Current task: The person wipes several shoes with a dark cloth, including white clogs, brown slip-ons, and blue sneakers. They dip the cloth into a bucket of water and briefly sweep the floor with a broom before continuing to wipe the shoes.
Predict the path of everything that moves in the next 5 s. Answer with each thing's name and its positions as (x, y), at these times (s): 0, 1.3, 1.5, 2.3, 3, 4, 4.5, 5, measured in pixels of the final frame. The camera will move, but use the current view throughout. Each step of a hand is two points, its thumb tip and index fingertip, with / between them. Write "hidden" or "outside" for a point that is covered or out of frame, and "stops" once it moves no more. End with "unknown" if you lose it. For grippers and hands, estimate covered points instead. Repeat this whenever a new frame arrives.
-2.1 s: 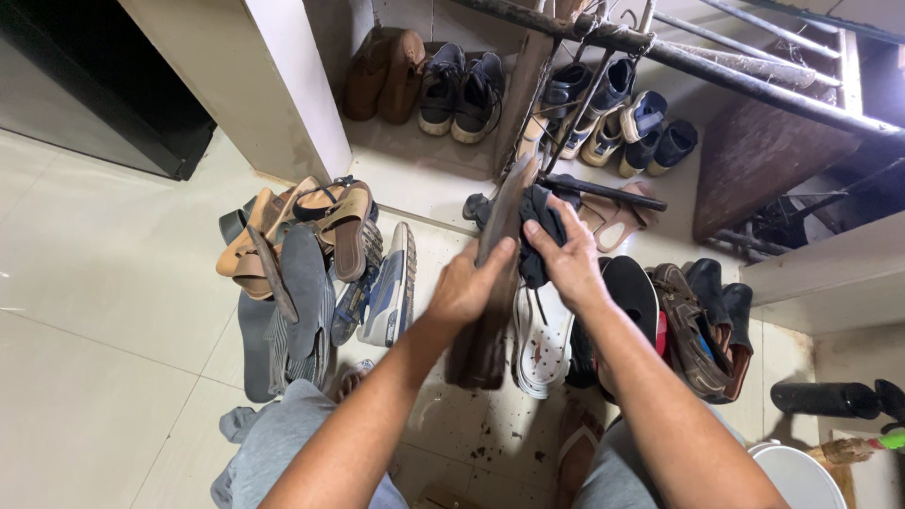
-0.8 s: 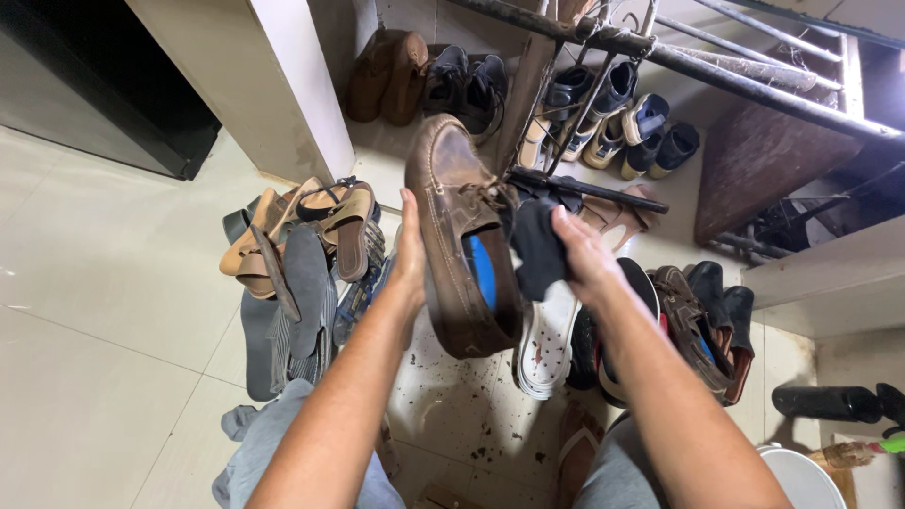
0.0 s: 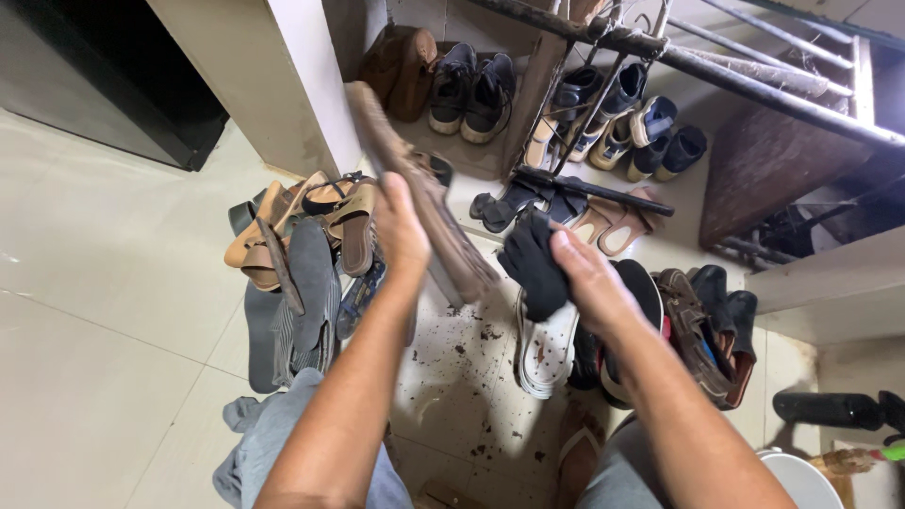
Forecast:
brown leather boat shoe: (421, 198) (471, 242) (518, 271) (588, 300) (570, 298) stops
dark cloth: (534, 266) (541, 345) (566, 358) (619, 391) hidden (679, 471) (676, 482) (680, 488)
left hand: (390, 184)/(402, 183) (410, 193)/(445, 206) (482, 218)/(498, 238) (595, 384)/(587, 357) (899, 503)/(866, 470) outside/(749, 505) outside outside
right hand: (557, 237)/(538, 225) (526, 326)/(521, 306) (541, 323)/(544, 310) (602, 371)/(615, 357) (715, 505)/(714, 503) (662, 447)/(664, 439) (717, 508)/(708, 491) outside/(722, 501)

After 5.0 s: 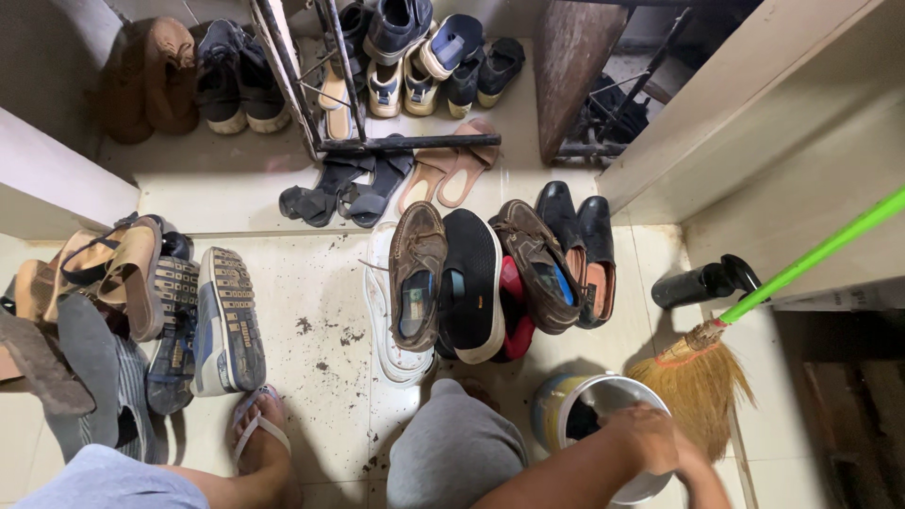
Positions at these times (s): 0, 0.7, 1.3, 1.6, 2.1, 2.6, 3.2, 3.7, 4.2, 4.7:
dark cloth: (584, 420) (629, 457) (689, 475) (684, 469) (660, 455) (671, 461) (655, 472) (688, 480) (684, 490) (670, 500)
left hand: (668, 454)/(654, 424) (646, 469)/(646, 438) (655, 456)/(659, 441) (685, 476)/(697, 446) (693, 426)/(618, 399) (696, 431)/(660, 425) (700, 432)/(646, 410) (717, 443)/(684, 446) (722, 476)/(731, 464) (719, 477)/(716, 475)
right hand: (636, 421)/(629, 412) (627, 454)/(616, 437) (724, 469)/(700, 457) (695, 436)/(654, 430) (678, 432)/(665, 428) (685, 431)/(664, 425) (690, 429)/(685, 435) (738, 453)/(689, 433) (726, 485)/(658, 438) (646, 483)/(637, 466)

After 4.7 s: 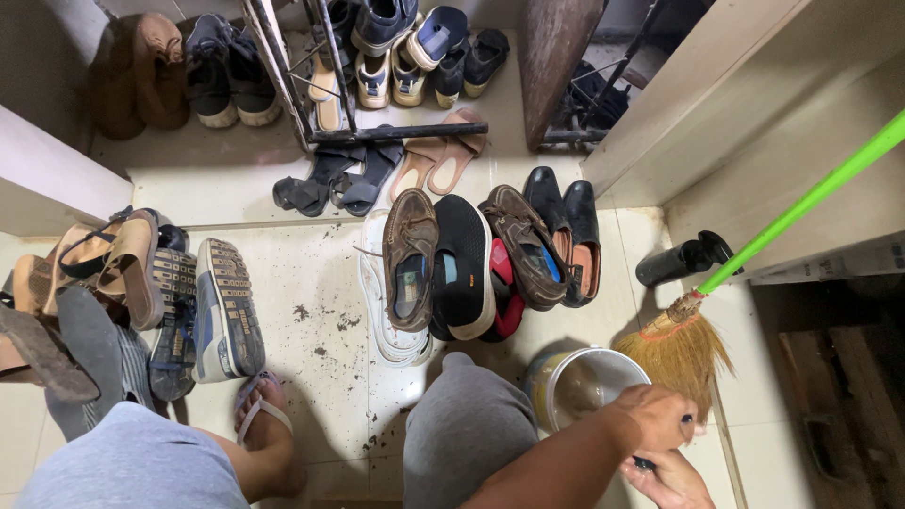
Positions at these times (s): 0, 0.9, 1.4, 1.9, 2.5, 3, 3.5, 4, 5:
dark cloth: (651, 455) (659, 420) (677, 431) (666, 432) (649, 437) (687, 392) (683, 375) (677, 437) (646, 453)
left hand: (694, 429)/(692, 428) (682, 405)/(656, 369) (708, 417)/(726, 384) (731, 438)/(706, 417) (717, 383)/(690, 399) (704, 377)/(680, 393) (716, 365)/(686, 381) (732, 373)/(714, 394) (717, 390)/(685, 408)
right hand: (630, 442)/(622, 428) (641, 433)/(635, 424) (725, 433)/(647, 380) (658, 435)/(642, 419) (623, 418)/(627, 410) (618, 410)/(626, 415) (623, 418)/(622, 403) (727, 436)/(625, 380) (625, 416)/(628, 413)

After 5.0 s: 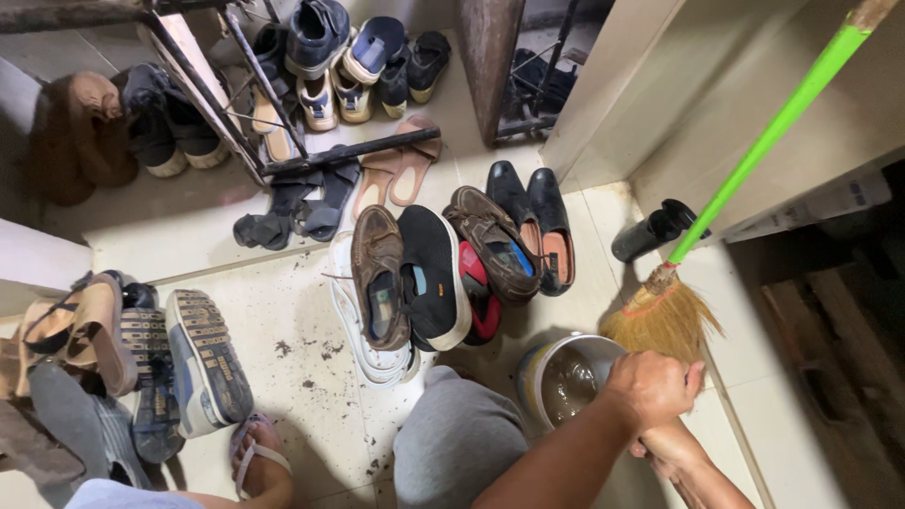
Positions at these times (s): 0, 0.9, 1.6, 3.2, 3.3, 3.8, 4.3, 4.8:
dark cloth: (643, 441) (655, 384) (488, 233) (339, 310) (329, 315) (302, 357) (259, 368) (252, 369)
green-handled straw broom: (735, 177) (735, 177) (735, 177) (727, 244) (715, 241) (595, 212) (332, 147) (337, 266)
left hand: (700, 369)/(673, 391) (674, 355)/(641, 333) (415, 253)/(409, 227) (325, 279)/(310, 261) (314, 285)/(300, 269) (279, 327)/(263, 316) (223, 345)/(205, 338) (212, 347)/(196, 342)
right hand: (620, 406)/(623, 402) (666, 387)/(657, 378) (573, 193)/(554, 182) (740, 135)/(803, 122) unknown

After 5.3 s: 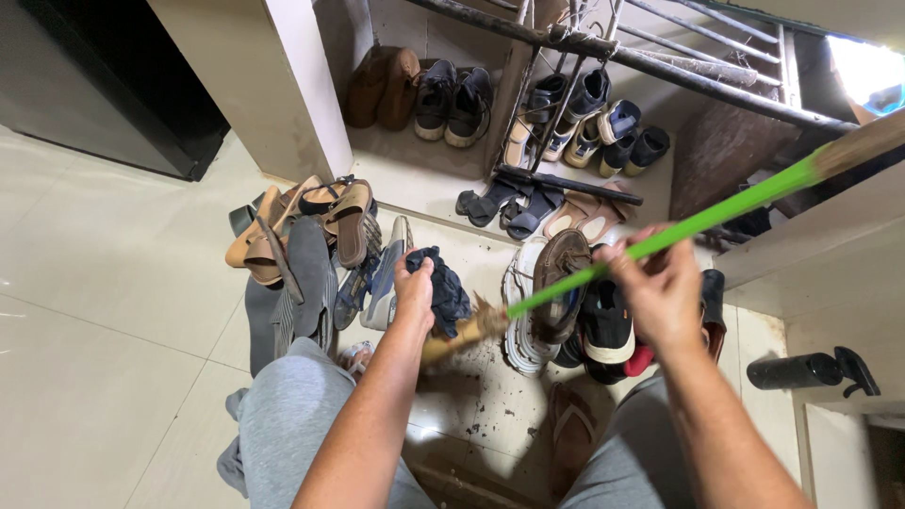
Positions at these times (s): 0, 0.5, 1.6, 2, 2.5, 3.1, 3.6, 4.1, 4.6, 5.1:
dark cloth: (444, 293) (437, 290) (409, 305) (396, 307) (404, 304) (410, 306) (413, 309) (418, 307) stops
green-handled straw broom: (608, 264) (599, 237) (419, 211) (389, 234) (477, 204) (530, 220) (555, 240) (575, 212) (572, 249) (582, 212)
left hand: (429, 259)/(417, 250) (418, 259)/(405, 249) (388, 278)/(372, 272) (372, 281)/(356, 276) (382, 278)/(367, 273) (387, 277)/(374, 271) (392, 278)/(380, 272) (397, 277)/(384, 272) (404, 278)/(391, 271) (406, 281)/(394, 273)
right hand: (615, 249)/(641, 238) (587, 220)/(607, 224) (418, 246)/(424, 214) (386, 287)/(399, 241) (447, 226)/(454, 209) (506, 217)/(509, 201) (498, 260)/(505, 271) (545, 199)/(548, 207) (520, 271)/(524, 276) (555, 192)/(557, 190)

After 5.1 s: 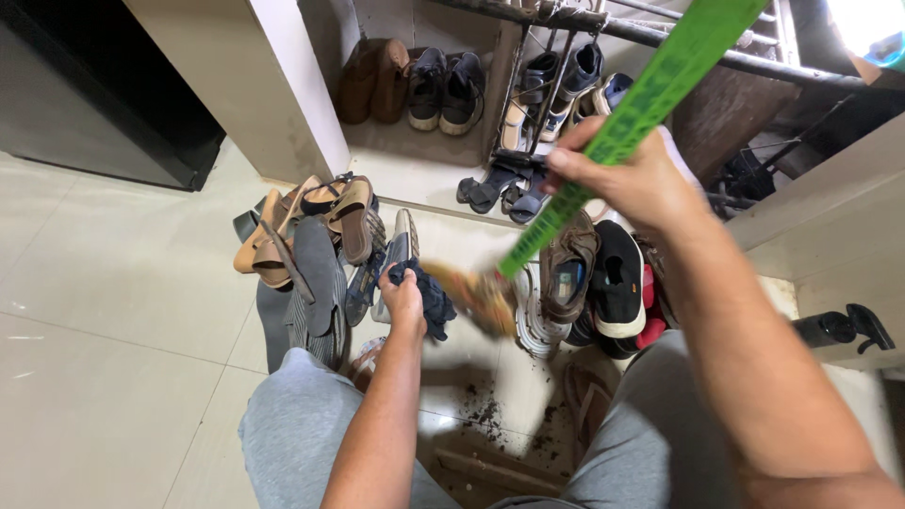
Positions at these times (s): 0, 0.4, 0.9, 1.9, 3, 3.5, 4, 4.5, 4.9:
dark cloth: (431, 298) (432, 298) (434, 297) (452, 300) (515, 274) (482, 273) (477, 282) (461, 232) (477, 199)
green-handled straw broom: (583, 184) (571, 234) (581, 244) (720, 253) (739, 336) stops
left hand: (411, 270)/(398, 264) (409, 269)/(396, 263) (412, 267)/(399, 261) (434, 269)/(422, 261) (503, 239)/(495, 231) (462, 239)/(453, 232) (457, 244)/(446, 235) (418, 197)/(448, 201) (392, 264)/(398, 269)
right hand: (555, 165)/(556, 163) (522, 264)/(527, 268) (545, 277)/(548, 279) (835, 198)/(829, 206) outside (820, 439)/(807, 437) (801, 280)/(788, 267) (457, 237)/(450, 203) (484, 192)/(482, 172)

